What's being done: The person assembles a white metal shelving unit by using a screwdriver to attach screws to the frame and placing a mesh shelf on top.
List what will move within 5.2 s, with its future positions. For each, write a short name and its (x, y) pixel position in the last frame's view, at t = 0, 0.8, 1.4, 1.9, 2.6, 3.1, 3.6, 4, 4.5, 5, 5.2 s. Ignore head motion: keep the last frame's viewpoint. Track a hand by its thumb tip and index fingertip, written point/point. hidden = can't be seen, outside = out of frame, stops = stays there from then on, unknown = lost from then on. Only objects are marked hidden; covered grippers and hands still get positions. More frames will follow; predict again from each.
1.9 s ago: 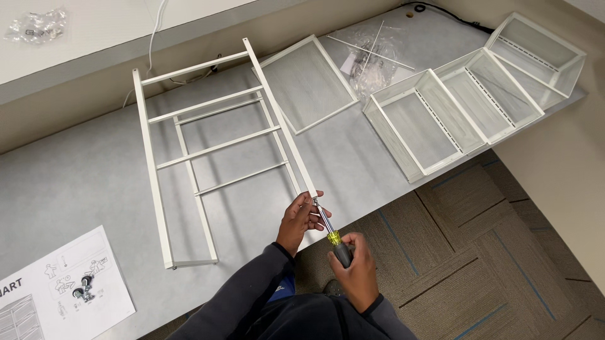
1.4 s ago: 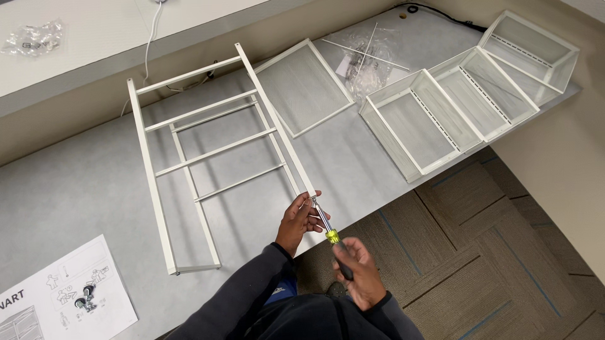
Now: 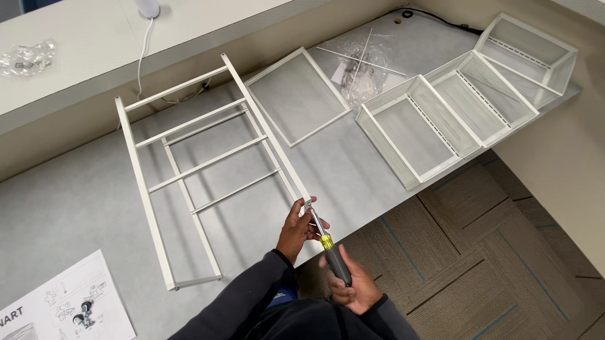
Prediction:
white metal shelving frame: (216, 170) (215, 168) (215, 168) (216, 168) (215, 169) (215, 168) (214, 166) (216, 166) (214, 161) (210, 158) (205, 158)
black and yellow screwdriver: (327, 243) (326, 239) (331, 236) (330, 238) (328, 238) (331, 236) (326, 237) (332, 233) (329, 231) (328, 227) (318, 231)
left hand: (311, 207)/(318, 201) (312, 207)/(315, 196) (311, 207)/(315, 198) (313, 209)/(316, 197) (313, 213)/(316, 201) (312, 215)/(316, 202) (314, 214)/(317, 199) (296, 203)/(313, 200) (307, 178)/(301, 168) (305, 176)/(299, 164) (303, 175)/(298, 164)
right hand: (342, 246)/(320, 265) (336, 244)/(327, 250) (322, 254)/(336, 247) (333, 252)/(339, 245) (329, 253)/(335, 235) (325, 251)/(333, 230) (329, 245)/(334, 228) (325, 247)/(338, 228) (325, 242)/(330, 223) (317, 240)/(328, 223) (321, 231)/(307, 234)

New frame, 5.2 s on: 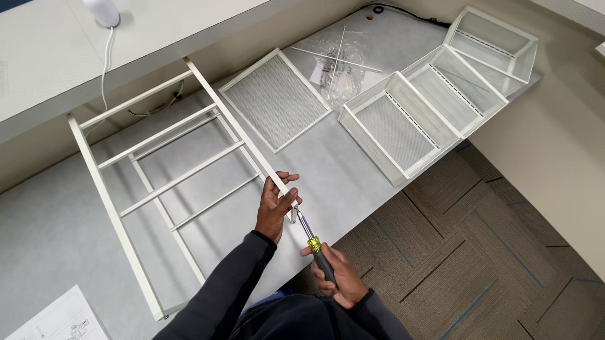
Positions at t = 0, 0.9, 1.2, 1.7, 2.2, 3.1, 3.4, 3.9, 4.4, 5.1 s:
white metal shelving frame: (189, 182) (182, 186) (180, 186) (182, 192) (190, 205) (206, 196) stops
black and yellow screwdriver: (315, 245) (312, 240) (311, 244) (312, 259) (360, 290) (381, 312) (385, 316) (380, 318) stops
left hand: (295, 190)/(288, 177) (290, 188)/(284, 180) (289, 189)/(284, 182) (289, 203)/(285, 195) (133, 287)/(122, 277) (113, 294)/(100, 268) (115, 292)/(102, 267) (118, 291)/(101, 267) stops
right hand: (319, 245)/(304, 248) (310, 246)/(313, 225) (313, 242)/(294, 242) (306, 262)/(294, 257) (353, 293)/(346, 284) (379, 319)/(371, 301) (384, 322)/(376, 306) (377, 324)/(369, 309) stops

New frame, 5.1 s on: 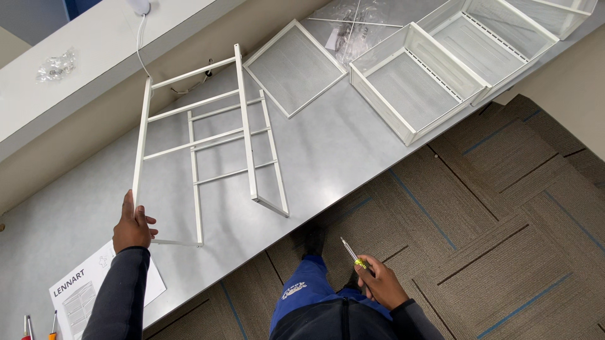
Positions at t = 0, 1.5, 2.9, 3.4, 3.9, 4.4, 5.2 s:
white metal shelving frame: (208, 144) (209, 144) (152, 154) (156, 157) (168, 159) (177, 165) (135, 175)
black and yellow screwdriver: (360, 263) (360, 269) (229, 195) (176, 222) (125, 247) (119, 270) (119, 256)
left hand: (138, 208)/(130, 192) (140, 207)/(135, 193) (141, 215)/(144, 223) (164, 229)/(172, 238) (189, 234)/(198, 238) (199, 230)/(204, 231) (108, 150)/(117, 147)
right hand: (356, 267)/(354, 256) (355, 271)/(353, 261) (214, 188)/(226, 205) (163, 215)/(175, 231) (111, 247)/(130, 253) (106, 275)/(123, 271) (98, 270)/(108, 254)

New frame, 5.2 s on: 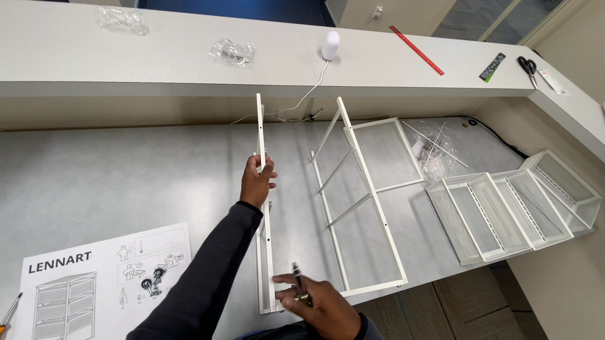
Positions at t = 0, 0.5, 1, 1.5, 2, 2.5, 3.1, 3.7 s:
white metal shelving frame: (317, 208) (314, 211) (333, 194) (330, 194) (332, 175) (335, 172) (313, 188) (292, 185)
black and yellow screwdriver: (303, 295) (399, 231) (421, 261) (415, 278) (386, 254) (375, 252) (366, 261) (385, 225)
left hand: (270, 161)/(270, 159) (271, 167)/(270, 164) (278, 167)/(276, 166) (285, 192)/(280, 191) (276, 204)/(267, 204) (285, 228)/(274, 226) (270, 248)/(266, 242) (268, 246)/(259, 239)
right hand: (283, 303)/(273, 282) (390, 225)/(389, 220) (401, 253)/(398, 255) (396, 271)/(394, 274) (370, 246)/(372, 244) (362, 245)/(366, 244) (357, 254)/(357, 252) (377, 230)/(374, 227)

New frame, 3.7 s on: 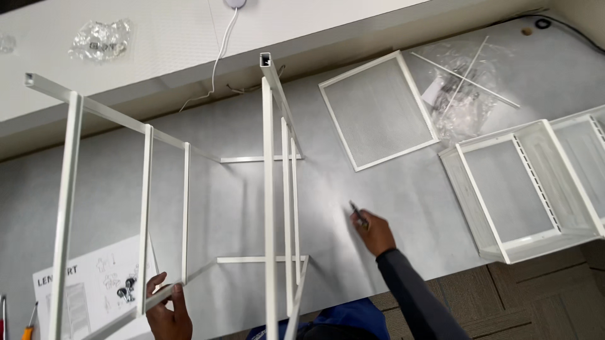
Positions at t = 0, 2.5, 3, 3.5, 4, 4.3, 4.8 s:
white metal shelving frame: (208, 203) (157, 296) stops
black and yellow screwdriver: (362, 219) hidden hidden hidden outside outside outside
white mesh top shelf: (378, 110) hidden hidden (85, 218) (220, 181) (249, 162) (208, 172)
left hand: (175, 287)/(166, 280) (102, 338)/outside unknown

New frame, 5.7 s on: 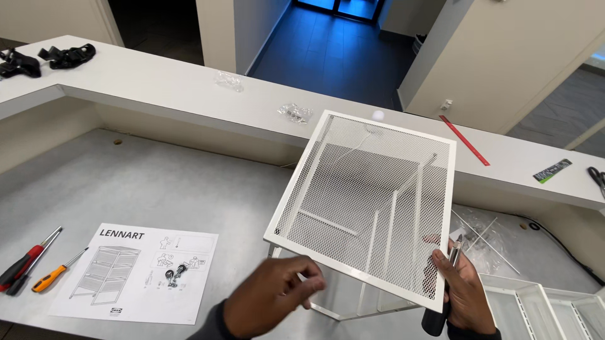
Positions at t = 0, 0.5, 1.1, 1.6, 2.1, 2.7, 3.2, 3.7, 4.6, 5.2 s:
white metal shelving frame: (345, 231) (345, 231) (345, 231) (345, 231) (346, 234) (336, 253) (337, 255) (379, 251) (374, 251) (374, 251)
black and yellow screwdriver: (445, 281) (442, 282) (435, 287) (442, 314) (475, 313) (447, 339) (453, 317) (482, 256) outside outside
white mesh top shelf: (367, 203) (364, 200) (361, 198) (367, 196) (375, 210) (374, 232) (369, 222) (390, 201) stops
left hand: (322, 279)/(319, 285) (293, 162)/(295, 156) (305, 155)/(305, 149) (283, 210)/(301, 198) (304, 269)/(311, 247) (265, 158)/(264, 146) (281, 153)/(280, 172) (293, 187)/(294, 202) (255, 303)/(258, 303) (180, 299)/(181, 289)
right hand: (434, 254)/(429, 239) (435, 251)/(426, 243) (435, 250)/(423, 245) (444, 274)/(423, 279) (475, 268)/(470, 291) (464, 308)/(463, 307) (446, 295)/(466, 284) (488, 224)/(487, 230) outside outside

